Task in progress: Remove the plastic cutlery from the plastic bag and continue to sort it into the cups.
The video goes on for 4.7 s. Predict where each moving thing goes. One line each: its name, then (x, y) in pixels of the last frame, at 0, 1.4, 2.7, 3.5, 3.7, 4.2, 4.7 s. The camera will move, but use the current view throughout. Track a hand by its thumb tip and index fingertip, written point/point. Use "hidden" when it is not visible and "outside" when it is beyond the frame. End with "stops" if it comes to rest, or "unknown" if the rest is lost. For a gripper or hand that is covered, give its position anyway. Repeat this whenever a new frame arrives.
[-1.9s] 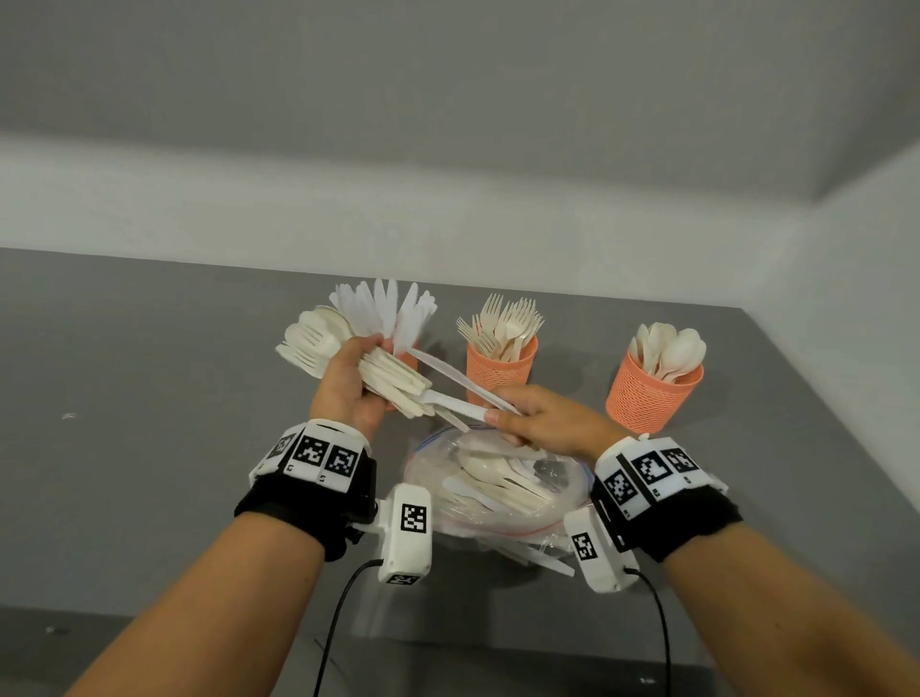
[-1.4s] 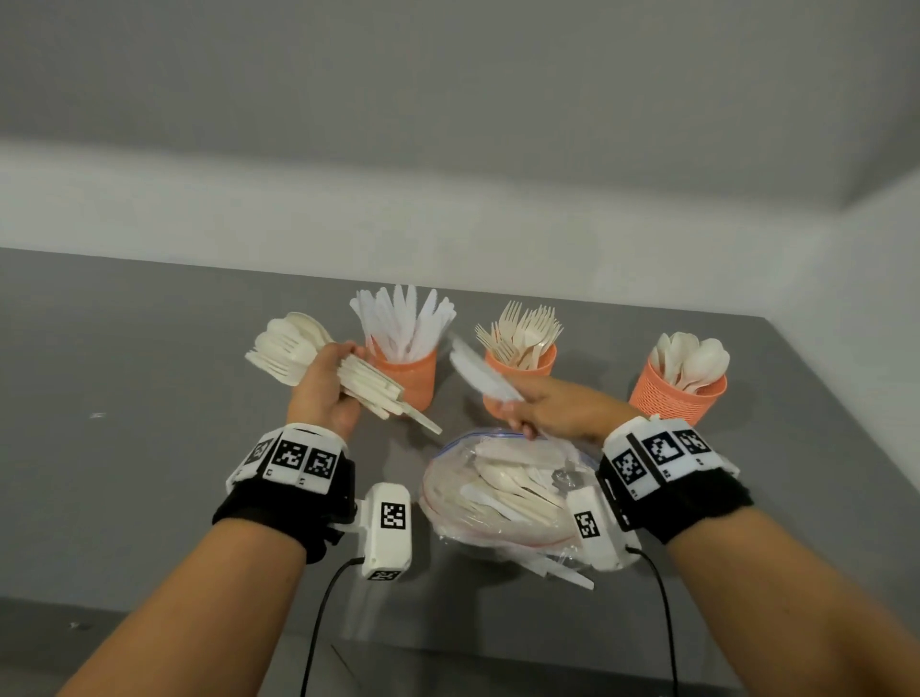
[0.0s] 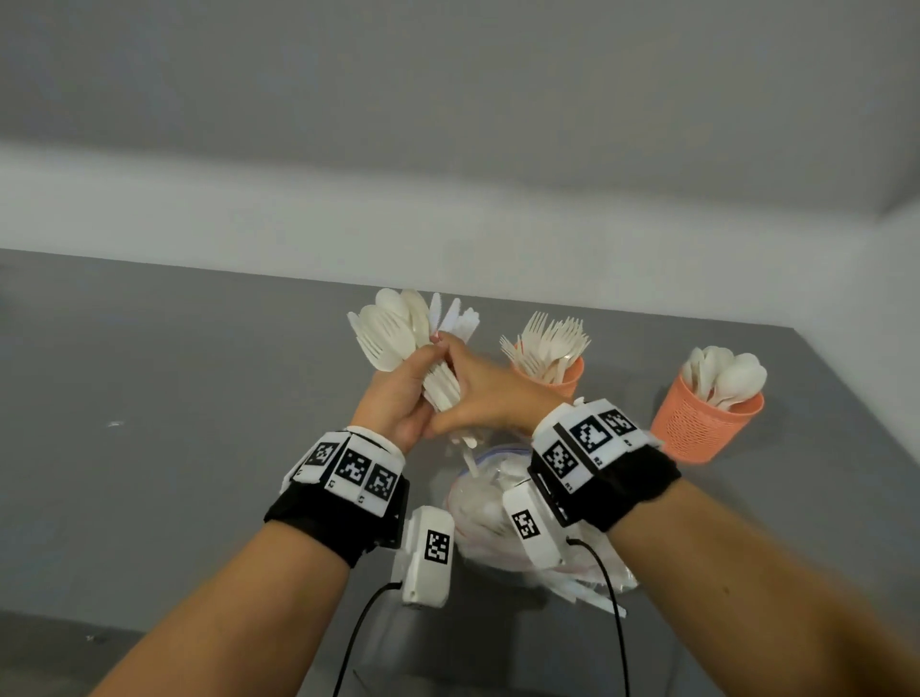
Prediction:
bunch of white plastic cutlery: (414, 356) (438, 357) (351, 358) (394, 351) (418, 352) (445, 354) (447, 356)
left hand: (445, 341)/(449, 333) (475, 327)/(458, 333) (374, 334)/(374, 339) (429, 347)/(442, 328) (456, 357)/(468, 329) (488, 371)/(501, 341) (487, 348)/(504, 337)
right hand: (428, 423)/(428, 341) (478, 397)/(476, 376) (500, 378)/(494, 375) (394, 340)/(415, 337) (412, 337)/(435, 337) (455, 332)/(465, 344) (503, 320)/(483, 323)

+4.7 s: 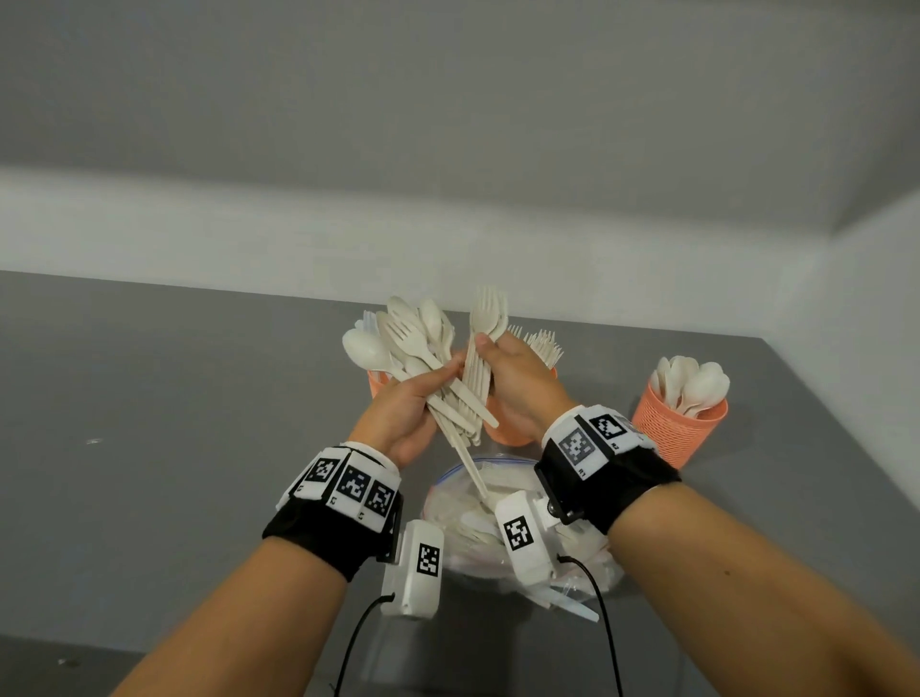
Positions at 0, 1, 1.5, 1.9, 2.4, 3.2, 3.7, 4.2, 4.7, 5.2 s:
bunch of white plastic cutlery: (420, 368) (424, 367) (420, 361) (414, 352) (448, 356) (428, 353) (441, 347) (449, 352) (491, 343) (610, 349)
bunch of white plastic forks: (482, 352) (500, 344) (512, 339) (475, 367) (510, 373) (577, 310) (527, 338) (512, 353) hidden hidden
left hand: (458, 360)/(475, 349) (460, 375)/(474, 361) (458, 344)/(462, 363) (449, 321)/(478, 344) (467, 355)/(473, 346) (451, 345)/(454, 335) (473, 351)/(470, 345) (478, 350)/(475, 349) (515, 353)/(520, 356) (640, 376)/(657, 363)
right hand: (474, 334)/(455, 337) (455, 338)/(458, 342) (473, 332)/(477, 339) (451, 392)/(455, 381) (470, 377)/(464, 385) (561, 286)/(562, 289) (514, 330)/(529, 308) (533, 327)/(519, 322) (494, 309)/(494, 314) (591, 336)/(576, 339)

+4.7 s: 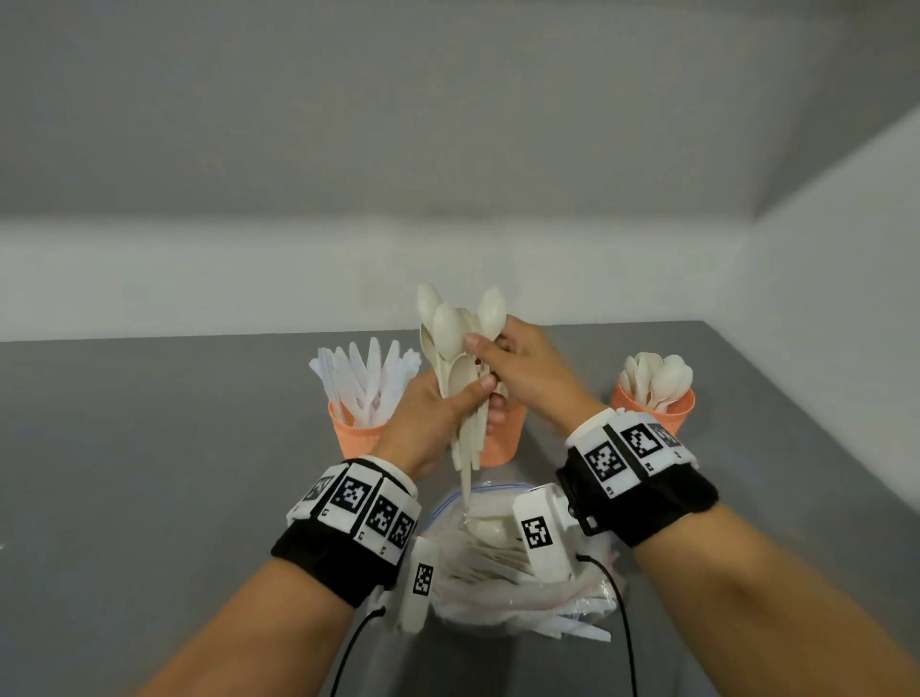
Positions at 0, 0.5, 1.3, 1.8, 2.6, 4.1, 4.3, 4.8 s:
bunch of white plastic cutlery: (463, 368) (585, 359) (674, 341) (656, 376) hidden hidden hidden hidden
clear plastic zip bag: (506, 563) (506, 563) (506, 563) (506, 563) (486, 557) (498, 527) (495, 542) (465, 537)
bunch of white plastic cutlery: hidden hidden hidden hidden hidden (523, 451) (565, 419) (524, 428)
left hand: (492, 378)/(498, 380) (622, 386)/(635, 370) (683, 409)/(622, 342) (680, 415)/(625, 346) (461, 560)/(449, 529) (488, 563)/(471, 491) (474, 580)/(453, 524) (555, 438)/(564, 445)
right hand: (464, 334)/(464, 338) (568, 351)/(551, 354) (659, 340)/(661, 334) (701, 316)/(680, 304) (525, 592)/(514, 528) (504, 479)/(514, 422) (538, 403)/(555, 368) (500, 391)/(497, 368)

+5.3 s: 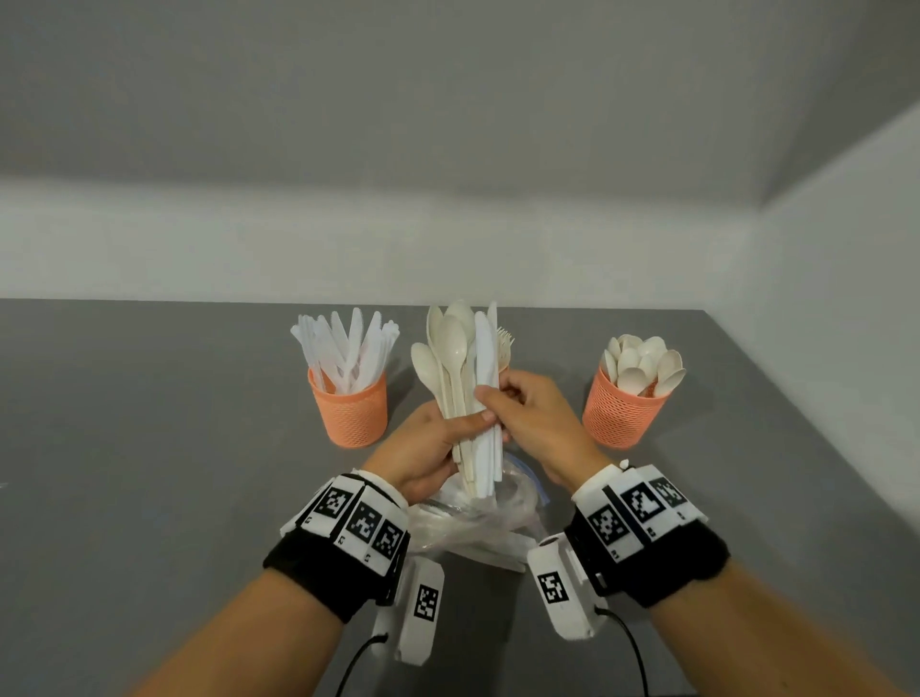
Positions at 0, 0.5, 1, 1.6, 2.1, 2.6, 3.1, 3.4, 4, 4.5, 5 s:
bunch of white plastic cutlery: (466, 394) (452, 389) (322, 363) (311, 386) (328, 385) (318, 389) (284, 396) (296, 394) (354, 383) (392, 381) (352, 377)
small bunch of white plastic knives: hidden hidden (448, 343) (362, 348) hidden hidden hidden hidden hidden hidden hidden
white plastic knife: hidden hidden hidden hidden hidden (359, 343) (385, 301) (366, 345) hidden hidden hidden
left hand: (493, 414)/(509, 396) (479, 402)/(489, 382) (356, 364)/(364, 365) (332, 379)/(353, 385) (353, 396)/(374, 388) (351, 388)/(361, 389) (316, 391)/(325, 404) (320, 391)/(340, 385) (377, 379)/(399, 380) (415, 376)/(438, 383) (386, 369)/(398, 378)
right hand: (475, 386)/(477, 402) (472, 375)/(459, 386) (431, 330)/(428, 353) (357, 328)/(355, 318) (341, 327)/(338, 324) (374, 312)/(368, 315) (423, 273)/(419, 270) (376, 343)/(377, 344) (364, 351)/(372, 362) (421, 334)/(435, 348) (466, 311)/(461, 321)

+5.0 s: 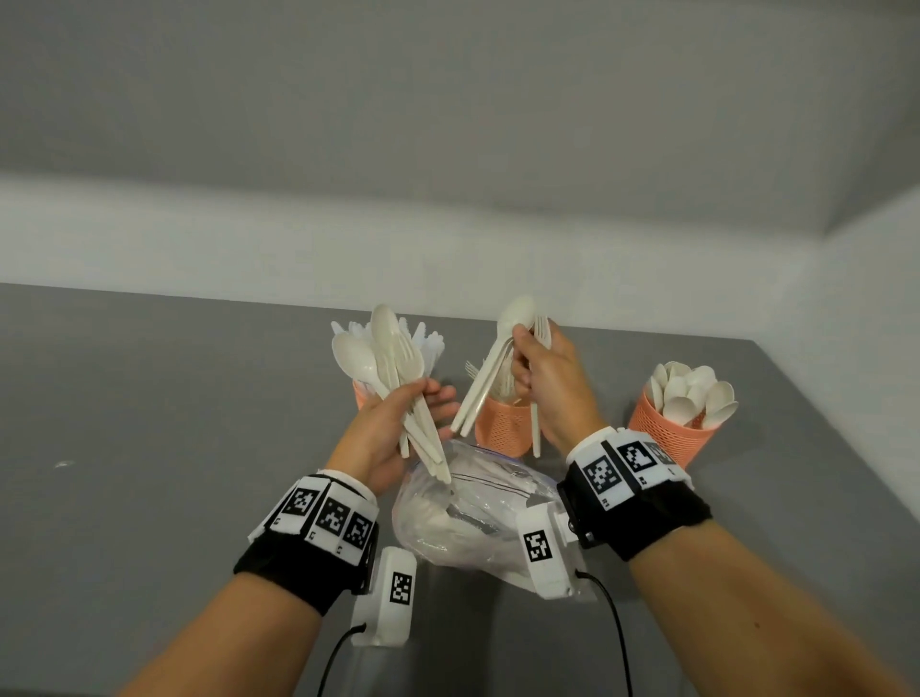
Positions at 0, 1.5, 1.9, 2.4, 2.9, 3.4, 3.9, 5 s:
bunch of white plastic cutlery: (398, 385) (438, 403) (436, 392) (447, 394) (470, 368) (582, 390) (835, 358) (681, 390)
bunch of white plastic forks: (512, 359) (561, 336) (588, 325) (516, 366) hidden hidden hidden hidden
left hand: (431, 380)/(443, 389) (468, 412)/(487, 405) (462, 404)/(461, 365) (467, 382)/(489, 380) (498, 383)/(485, 352) (589, 443)/(587, 386) (707, 426)/(649, 358) (704, 417)/(650, 352)
right hand: (514, 328)/(509, 337) (552, 297)/(544, 300) (567, 285)/(584, 279) (536, 331)/(527, 327) (487, 348)/(495, 304) (540, 385)/(544, 359) (793, 329)/(848, 292) (714, 366)/(702, 345)

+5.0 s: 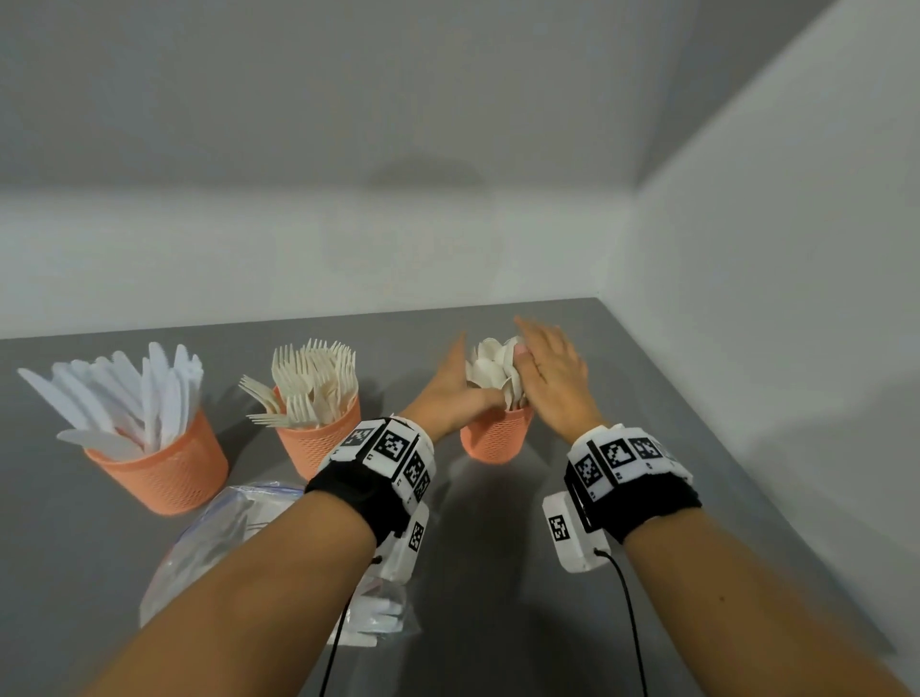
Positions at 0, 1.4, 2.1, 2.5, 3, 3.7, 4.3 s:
clear plastic zip bag: (244, 546) (252, 589) (285, 563) (225, 612) stops
bunch of white plastic knives and forks: hidden (294, 530) (364, 425) (282, 430) (216, 467) (217, 452) (207, 466)
left hand: (513, 402)/(467, 336) (251, 543)/(272, 478) (229, 566)/(196, 530) (312, 507)/(299, 422) (240, 442)/(264, 460) (234, 425)/(277, 422) (212, 445)/(266, 469)
right hand: (523, 342)/(515, 320) (265, 603)/(263, 547) (347, 365)/(350, 398) (239, 393)/(252, 406) (232, 411)/(222, 435) (251, 425)/(238, 405) (183, 422)/(192, 414)

